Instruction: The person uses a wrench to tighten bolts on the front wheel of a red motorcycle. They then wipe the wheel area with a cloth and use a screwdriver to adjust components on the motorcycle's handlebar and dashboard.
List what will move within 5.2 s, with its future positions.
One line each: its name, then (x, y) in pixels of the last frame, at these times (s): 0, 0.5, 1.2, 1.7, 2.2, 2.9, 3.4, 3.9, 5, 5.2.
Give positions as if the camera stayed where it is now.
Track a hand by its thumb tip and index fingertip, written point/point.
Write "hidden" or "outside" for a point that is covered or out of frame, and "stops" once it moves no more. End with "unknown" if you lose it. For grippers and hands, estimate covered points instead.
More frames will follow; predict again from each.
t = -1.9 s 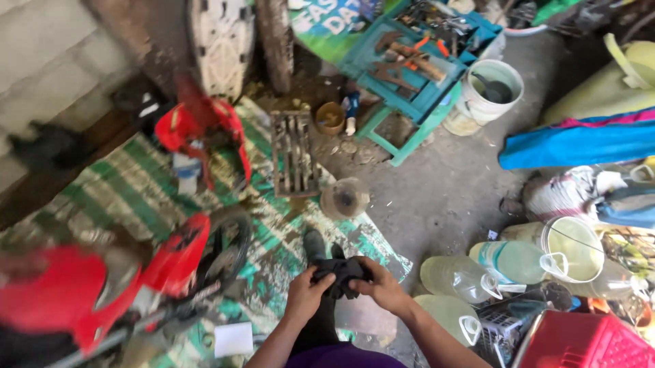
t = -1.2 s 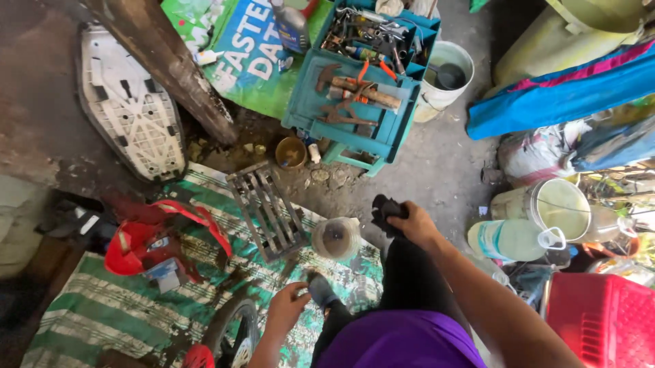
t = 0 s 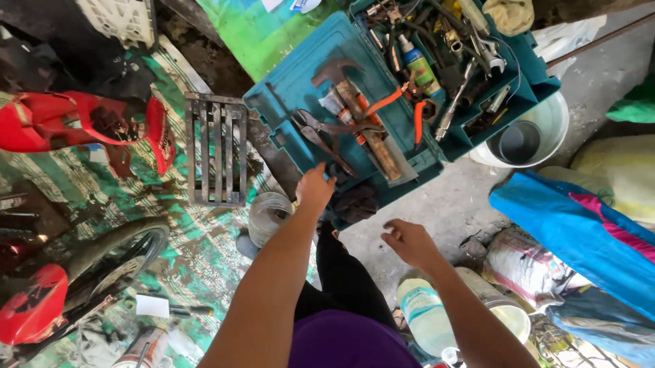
black rectangular brake reservoir cap: hidden (330, 184) (283, 267) outside outside outside outside outside outside outside
left hand: (333, 179)/(325, 166) (337, 189)/(332, 186) (271, 276)/(267, 268) outside outside outside outside outside outside outside
right hand: (385, 237)/(385, 229) (397, 245)/(397, 235) (303, 252)/(297, 250) outside outside outside outside outside outside outside

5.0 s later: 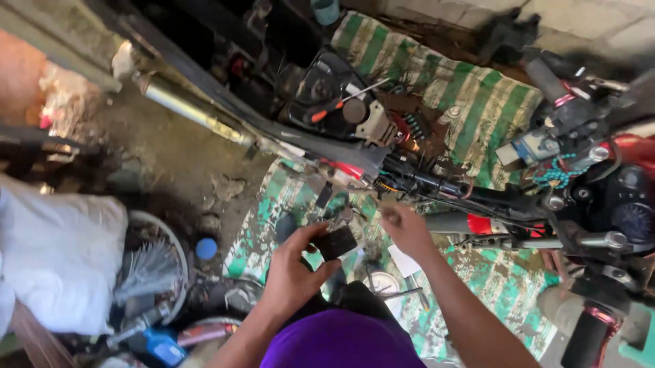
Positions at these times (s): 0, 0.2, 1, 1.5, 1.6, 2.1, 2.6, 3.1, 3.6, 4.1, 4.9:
black rectangular brake reservoir cap: (335, 243) (314, 203) (363, 192) outside outside outside outside outside outside (650, 217) (639, 211)
orange and black screwdriver: (339, 105) (339, 105) (462, 338) outside outside outside outside outside outside outside outside
left hand: (335, 269)/(327, 228) (311, 229)/(307, 194) (349, 216)/(362, 173) outside/(573, 358) outside outside outside outside (559, 352)/(526, 333) (518, 325)/(490, 302) outside
right hand: (384, 227)/(384, 214) (347, 165)/(341, 146) (385, 219)/(392, 204) outside outside outside outside outside outside outside outside

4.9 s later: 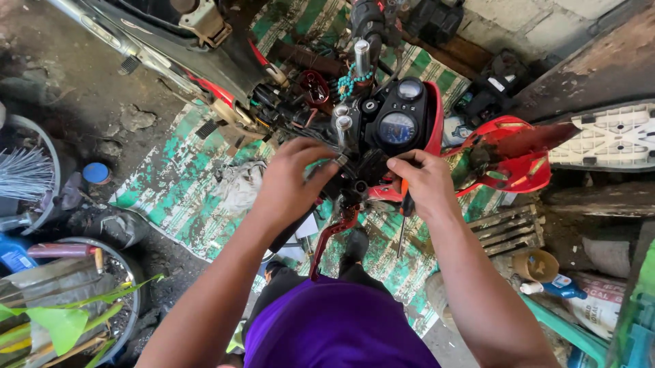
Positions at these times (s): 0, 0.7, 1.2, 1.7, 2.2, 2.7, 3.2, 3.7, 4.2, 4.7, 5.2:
black rectangular brake reservoir cap: (372, 166) (374, 166) (376, 166) (360, 159) (355, 157) (364, 154) stops
orange and black screwdriver: (405, 212) (412, 209) (417, 215) (477, 168) (446, 133) (440, 133) (436, 135) (429, 135) (417, 146) (401, 162) (388, 172)
left hand: (336, 168)/(335, 159) (375, 161)/(380, 144) (374, 165)/(379, 140) (346, 146)/(354, 136) (341, 146)/(345, 128) (360, 158)/(363, 138) (361, 156)/(368, 136) stops
right hand: (391, 163)/(394, 162) (389, 163)/(390, 157) (390, 164)/(392, 157) (522, 132)/(531, 113) (534, 70)/(530, 57) (518, 71)/(516, 62) (514, 81)/(514, 73) (504, 85)/(508, 76) (471, 114)/(469, 105) (438, 146)/(439, 139) (421, 174)/(423, 165)

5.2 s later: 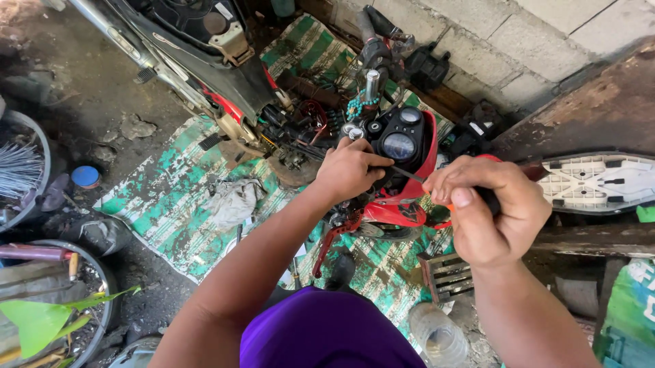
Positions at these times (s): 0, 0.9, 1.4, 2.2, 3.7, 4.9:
orange and black screwdriver: (428, 186) (455, 144) (454, 146) (458, 145) (450, 134) (450, 136)
left hand: (379, 174)/(389, 163) (379, 175)/(387, 161) (372, 175)/(384, 164) (371, 173)/(379, 163) (362, 169)/(371, 150) (363, 172)/(372, 153)
right hand: (457, 190)/(460, 182) (501, 130)/(502, 86) (513, 131)/(490, 87) (518, 133)/(500, 108) (480, 118)/(481, 82) (484, 130)/(488, 86)

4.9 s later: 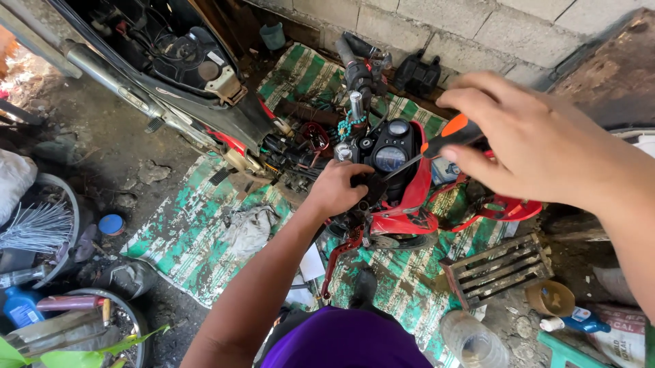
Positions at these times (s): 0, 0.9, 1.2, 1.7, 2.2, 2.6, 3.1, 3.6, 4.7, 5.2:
orange and black screwdriver: (428, 150) (430, 152) (435, 156) (430, 157) (443, 158) (439, 173) (432, 174) (405, 195) (420, 173) (421, 163)
left hand: (362, 189)/(369, 170) (361, 189)/(369, 170) (362, 189)/(369, 170) (360, 189)/(368, 170) (362, 195)/(371, 171) (361, 194)/(370, 171) (362, 193)/(371, 169) (363, 193)/(371, 169) (416, 195)/(428, 163) (420, 185)/(443, 130)
right hand: (457, 142)/(457, 102) (453, 144)/(460, 97) (457, 142)/(459, 94) (459, 146)/(463, 104) (482, 139)/(488, 119) (488, 158)/(489, 134) (474, 162)/(475, 141) (430, 207)/(429, 199) (457, 172)/(465, 119) (476, 162)/(470, 126)

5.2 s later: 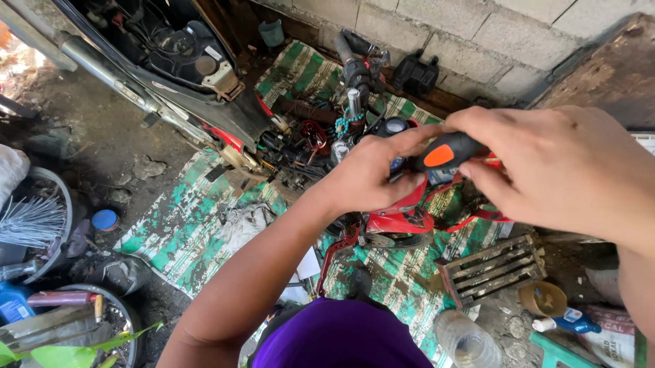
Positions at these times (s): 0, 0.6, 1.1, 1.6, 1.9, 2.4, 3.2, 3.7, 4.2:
orange and black screwdriver: (421, 164) (421, 163) (423, 162) (429, 169) (430, 168) (423, 169) (420, 185) (437, 191) (428, 196)
left hand: (419, 186)/(444, 130) (422, 185)/(442, 127) (417, 183)/(444, 124) (420, 187)/(449, 132) (431, 192)/(448, 133) (427, 191)/(444, 138) (332, 219)/(322, 177) (335, 232)/(319, 196) (334, 232)/(319, 197)
right hand: (477, 163)/(472, 127) (449, 164)/(482, 135) (470, 154)/(487, 127) (462, 168)/(474, 122) (465, 170)/(479, 134) (479, 176)/(472, 143) (470, 187)/(465, 179) (489, 198)/(475, 198) (497, 170)/(491, 166)

